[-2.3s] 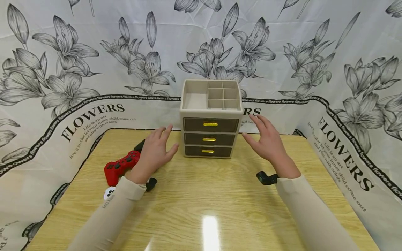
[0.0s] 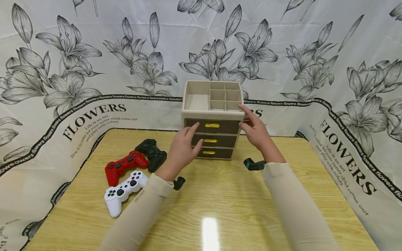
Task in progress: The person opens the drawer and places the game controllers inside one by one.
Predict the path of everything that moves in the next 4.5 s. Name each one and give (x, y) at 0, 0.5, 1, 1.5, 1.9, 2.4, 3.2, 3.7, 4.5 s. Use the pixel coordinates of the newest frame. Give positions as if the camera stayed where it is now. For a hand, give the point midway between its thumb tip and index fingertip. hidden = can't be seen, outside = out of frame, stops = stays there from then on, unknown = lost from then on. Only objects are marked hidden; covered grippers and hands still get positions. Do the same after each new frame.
translucent gray drawer with gold handle: (212, 125) (212, 125) (212, 125) (213, 125) (214, 126) (213, 129) (213, 133) (213, 136) (213, 141)
left hand: (207, 131) (212, 128) (215, 126) (217, 123) (216, 124) (217, 127) (218, 133) (217, 137) (220, 144)

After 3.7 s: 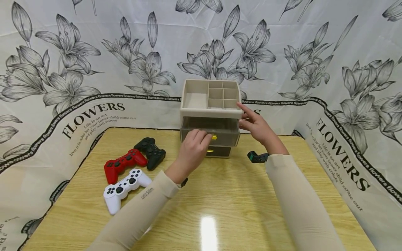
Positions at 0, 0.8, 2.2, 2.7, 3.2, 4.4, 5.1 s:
left hand: (215, 135) (218, 142) (212, 151) (194, 153) (178, 154) (157, 166) (149, 170)

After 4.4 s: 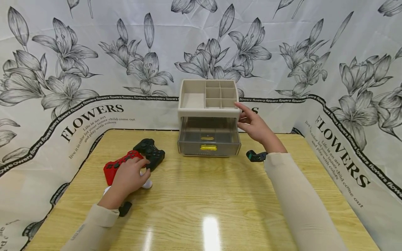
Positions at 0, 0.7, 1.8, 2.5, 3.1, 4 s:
white game controller: (129, 185) (129, 185) (127, 187) (132, 186) (134, 164) (154, 128)
left hand: (156, 166) (148, 171) (143, 181) (145, 181) (148, 157) (171, 121)

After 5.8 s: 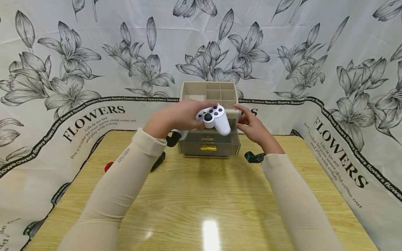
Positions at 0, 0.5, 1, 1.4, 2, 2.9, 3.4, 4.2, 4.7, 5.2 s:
white game controller: (202, 119) (209, 119) (210, 123) (210, 126) (210, 129) (210, 131) stops
left hand: (218, 115) (224, 116) (226, 121) (226, 125) (224, 127) (224, 130) (223, 129) (222, 134) (222, 141) (219, 147)

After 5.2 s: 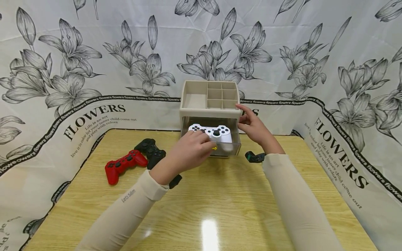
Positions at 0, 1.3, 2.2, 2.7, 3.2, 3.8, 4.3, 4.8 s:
translucent gray drawer with gold handle: (217, 144) (210, 142) (211, 136) (210, 133) (210, 129) (211, 126) stops
white game controller: (210, 132) (210, 132) (210, 127) (209, 125) (208, 124) hidden hidden hidden
left hand: (219, 147) (219, 147) (221, 138) (220, 133) (218, 129) (217, 125) stops

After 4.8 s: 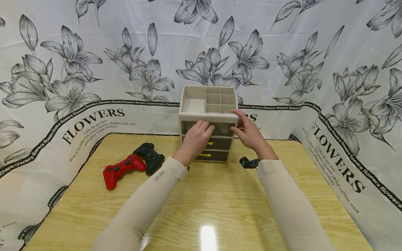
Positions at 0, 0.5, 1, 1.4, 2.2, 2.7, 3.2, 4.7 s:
translucent gray drawer with gold handle: (209, 144) (209, 144) (209, 144) (209, 144) (209, 144) (208, 144) (209, 144) (208, 152)
left hand: (216, 128) (217, 128) (214, 133) (212, 141) (213, 144) (216, 144) (218, 143) (219, 152)

